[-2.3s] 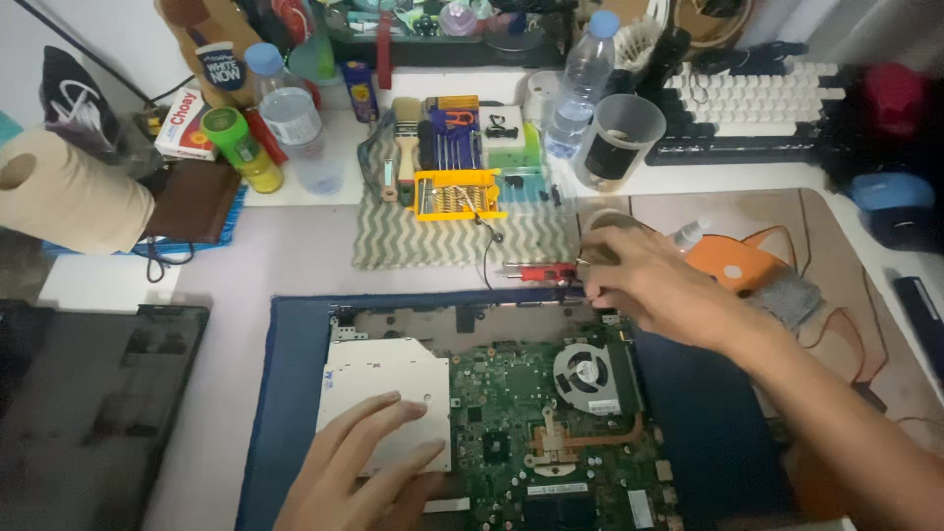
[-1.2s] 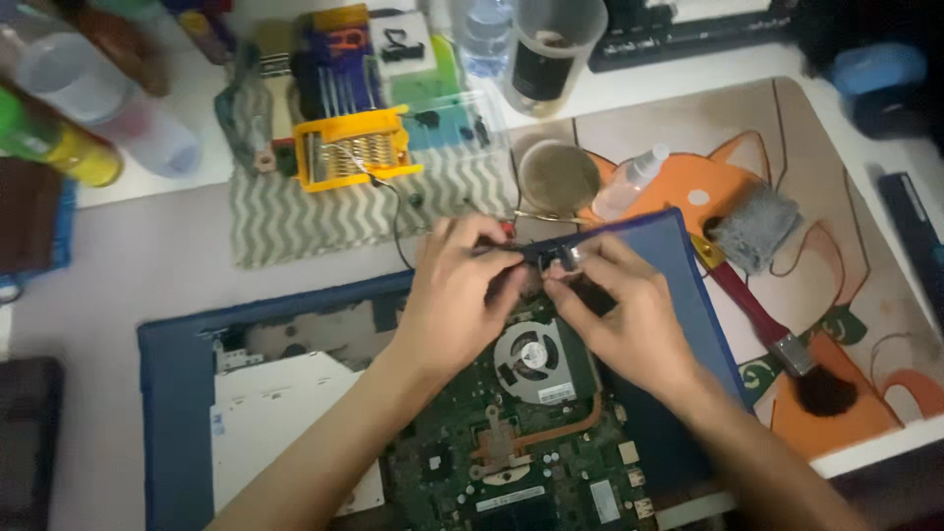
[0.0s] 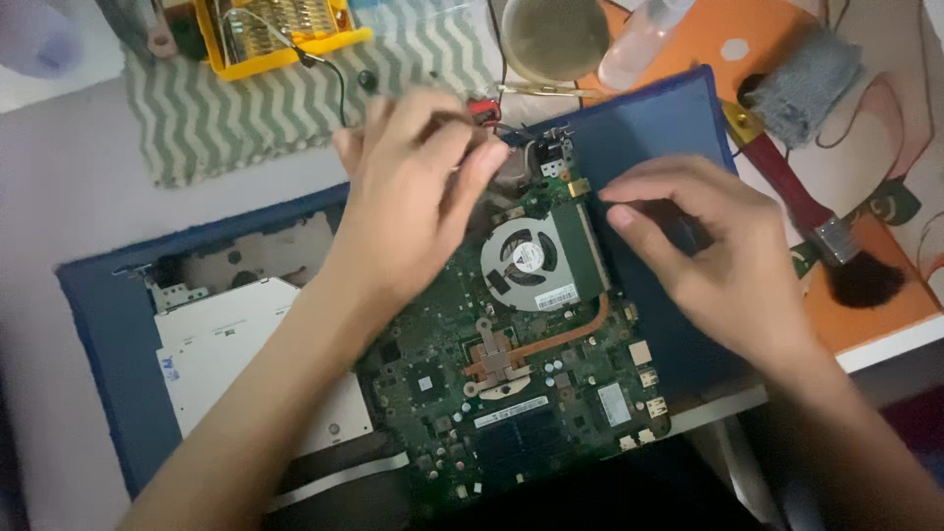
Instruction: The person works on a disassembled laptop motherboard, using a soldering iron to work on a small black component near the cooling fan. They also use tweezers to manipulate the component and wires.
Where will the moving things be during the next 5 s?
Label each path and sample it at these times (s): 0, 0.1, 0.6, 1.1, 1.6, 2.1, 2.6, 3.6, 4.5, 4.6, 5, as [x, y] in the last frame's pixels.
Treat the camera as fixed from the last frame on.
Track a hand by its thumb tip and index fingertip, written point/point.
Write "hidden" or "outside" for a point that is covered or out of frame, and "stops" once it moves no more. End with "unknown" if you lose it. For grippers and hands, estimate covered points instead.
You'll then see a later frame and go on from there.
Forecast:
thin laptop cable with small connector: [527, 155] [525, 155] [526, 168] [543, 187] [534, 200] [530, 179] [526, 186] [515, 165] [506, 176] [505, 178] [516, 175]
left hand: [498, 151]/[469, 168] [519, 173]/[502, 166] [507, 175]/[489, 173] [530, 187]/[519, 186] [533, 167]/[529, 152] [481, 206]/[490, 170] [494, 181]/[497, 172] [493, 131]/[479, 112] [483, 172]/[478, 161] [486, 179]/[482, 184] [503, 172]/[500, 173]
right hand: [614, 220]/[604, 199] [609, 211]/[599, 198] [605, 222]/[596, 205] [605, 211]/[597, 197] [547, 184]/[547, 163] [586, 164]/[586, 164] [574, 181]/[558, 169] [595, 195]/[533, 182] [575, 211]/[509, 182] [571, 199]/[516, 178] [560, 196]/[511, 180]

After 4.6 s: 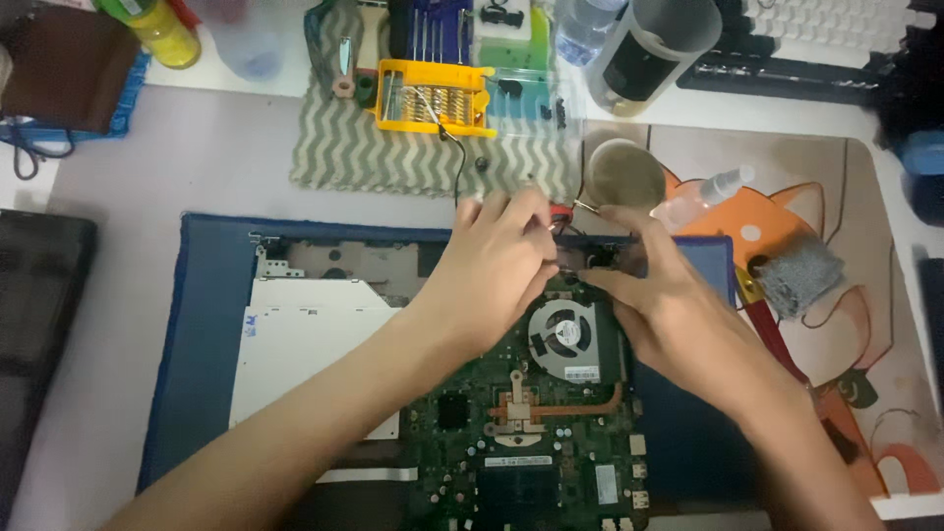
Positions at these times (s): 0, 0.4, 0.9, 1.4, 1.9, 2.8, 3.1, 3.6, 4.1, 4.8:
gold metal tweezers: [592, 208] [592, 208] [592, 208] [592, 208] [588, 217] [641, 246] [663, 259] [616, 275] [608, 283] hidden
thin laptop cable with small connector: [568, 268] [576, 269] [580, 261] [583, 267] [583, 260] [583, 261] [567, 274] [562, 288] [566, 278] [566, 262]
left hand: [550, 265]/[543, 267] [566, 263]/[559, 264] [565, 258]/[563, 251] [554, 274]/[546, 270] [572, 261]/[570, 255] [577, 266]/[573, 272] [544, 286]/[549, 269] [543, 303]/[552, 290] [551, 282]/[556, 286] [558, 266]/[558, 253]
right hand: [615, 301]/[578, 271] [607, 296]/[573, 271] [628, 293]/[579, 270] [633, 287]/[607, 269] [630, 222]/[613, 229] [679, 235]/[710, 195] [636, 266]/[641, 249] [593, 281]/[595, 259] [590, 287]/[587, 271] [570, 296]/[566, 258]

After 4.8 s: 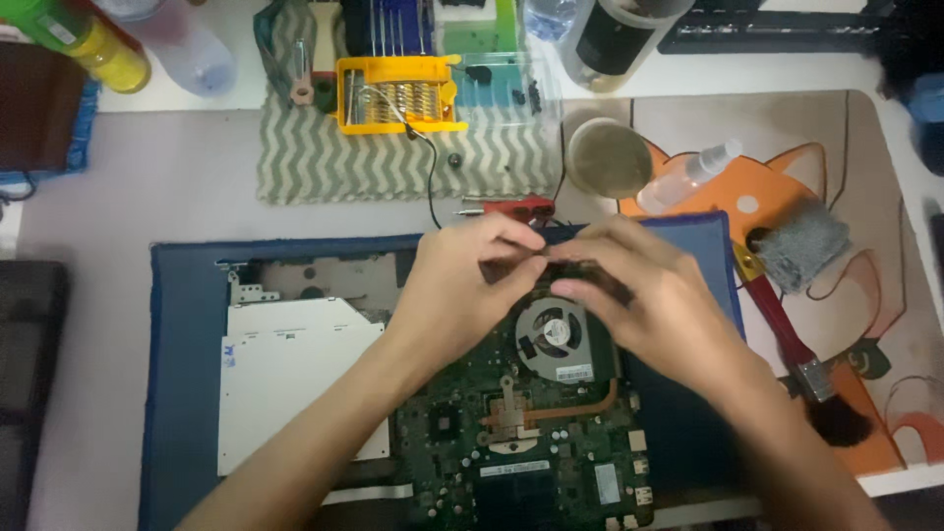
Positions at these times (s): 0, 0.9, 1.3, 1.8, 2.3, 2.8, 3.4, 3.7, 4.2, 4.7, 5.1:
thin laptop cable with small connector: [549, 258] [536, 264] [536, 267] [538, 266] [544, 262] [543, 268] [545, 267] [551, 262] [548, 264] [563, 280] [545, 266]
left hand: [541, 264]/[541, 249] [516, 270]/[523, 215] [511, 279]/[523, 221] [526, 275]/[525, 203] [540, 279]/[536, 189] [548, 287]/[504, 173] [548, 275]/[533, 192] [547, 272]/[541, 206] [533, 269]/[527, 213] [542, 273]/[559, 223] [522, 266]/[530, 234]
right hand: [556, 294]/[548, 255] [561, 274]/[535, 253] [553, 275]/[540, 272] [566, 259]/[548, 258] [557, 264]/[539, 247] [565, 261]/[554, 249] [554, 279]/[543, 263] [578, 262]/[565, 245] [569, 270]/[561, 261] [601, 273]/[584, 256] [569, 259]/[553, 252]

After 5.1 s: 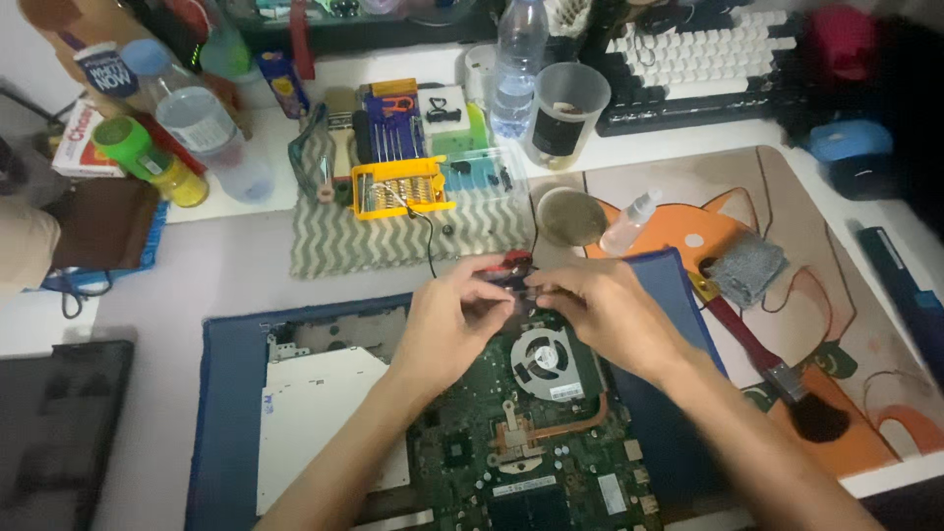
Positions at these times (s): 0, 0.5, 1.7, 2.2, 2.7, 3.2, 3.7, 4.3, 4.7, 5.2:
gold metal tweezers: hidden hidden hidden hidden hidden [590, 238] [619, 250] [584, 263] [575, 269] [575, 254]
left hand: [506, 303]/[510, 278] [503, 308]/[502, 271] [519, 303]/[526, 273] [531, 309]/[534, 264] [531, 306]/[535, 262] [528, 309]/[536, 271] [524, 307]/[537, 268] [523, 308]/[527, 274] [526, 309]/[529, 274] [525, 309]/[521, 288]
right hand: [543, 293]/[530, 289] [540, 287]/[530, 275] [570, 269]/[560, 255] [574, 262]/[566, 242] [569, 276]/[558, 265] [591, 259]/[582, 228] [602, 261]/[587, 244] [566, 286]/[557, 272] [564, 285]/[551, 278] [547, 273]/[541, 274]

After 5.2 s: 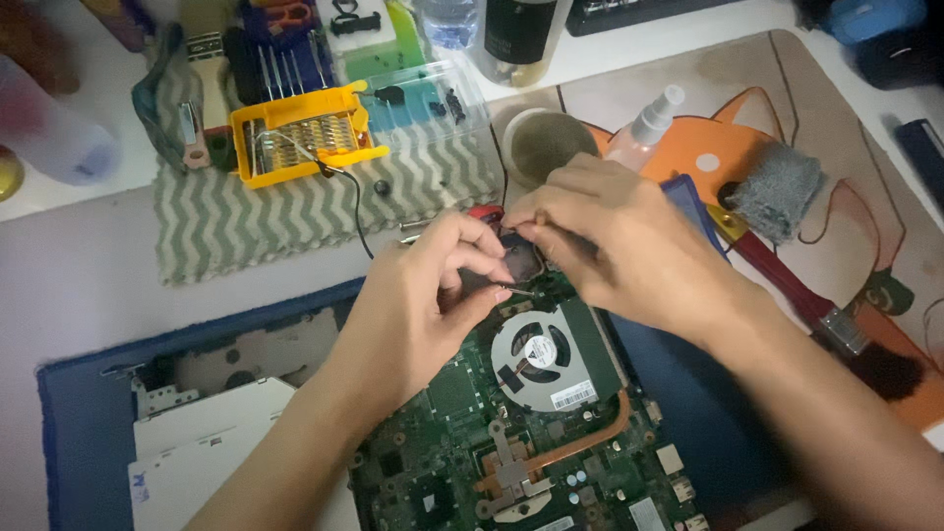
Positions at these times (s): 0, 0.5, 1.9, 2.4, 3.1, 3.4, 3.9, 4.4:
gold metal tweezers: [564, 200] [563, 178] [550, 205] [529, 217] [565, 212] [557, 230] [558, 221] [575, 198]
left hand: [501, 288]/[493, 258] [503, 286]/[504, 255] [504, 291]/[499, 253] [502, 289]/[494, 259] [501, 291]/[492, 261] [502, 289]/[493, 265] [506, 289]/[519, 281] [506, 312]/[512, 309]
right hand: [527, 232]/[518, 234] [543, 215]/[548, 216] [542, 232]/[526, 219] [535, 247]/[503, 237] [552, 241]/[543, 232] [543, 262]/[535, 259] [558, 236]/[541, 235] [575, 215]/[535, 208]

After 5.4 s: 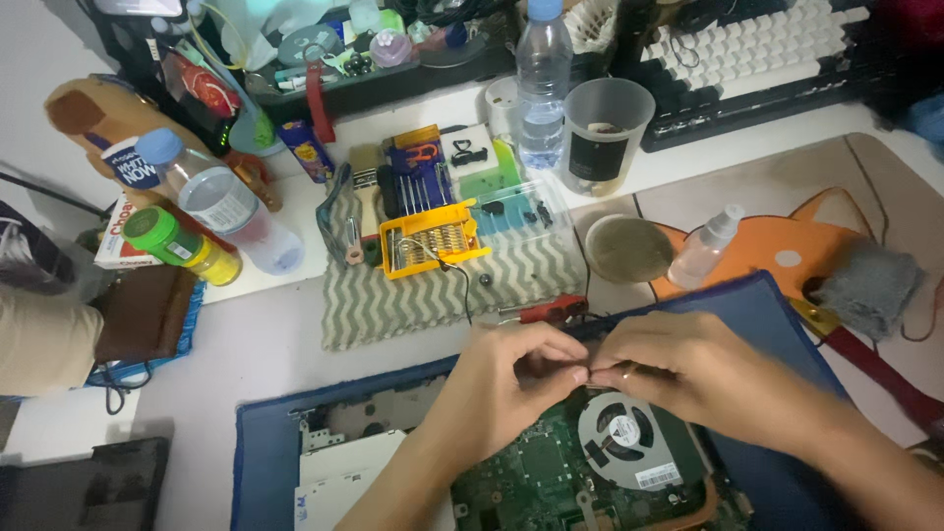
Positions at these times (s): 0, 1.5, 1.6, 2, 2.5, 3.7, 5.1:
gold metal tweezers: [622, 375] [621, 373] [621, 373] [624, 383] [632, 384] [652, 384] [650, 372]
thin laptop cable with small connector: [590, 379] [598, 378] [597, 377] [597, 380] [599, 384] [601, 382] [601, 358]
left hand: [585, 372]/[593, 366] [590, 384]/[588, 360] [592, 385]/[587, 361] [591, 386]/[583, 366] [590, 375]/[582, 354] [588, 373]/[585, 360] [595, 370]/[600, 336]
right hand: [602, 389]/[593, 377] [621, 377]/[595, 371] [615, 378]/[595, 372] [612, 385]/[594, 379] [617, 386]/[601, 383] [653, 390]/[601, 377] [627, 359]/[615, 352]

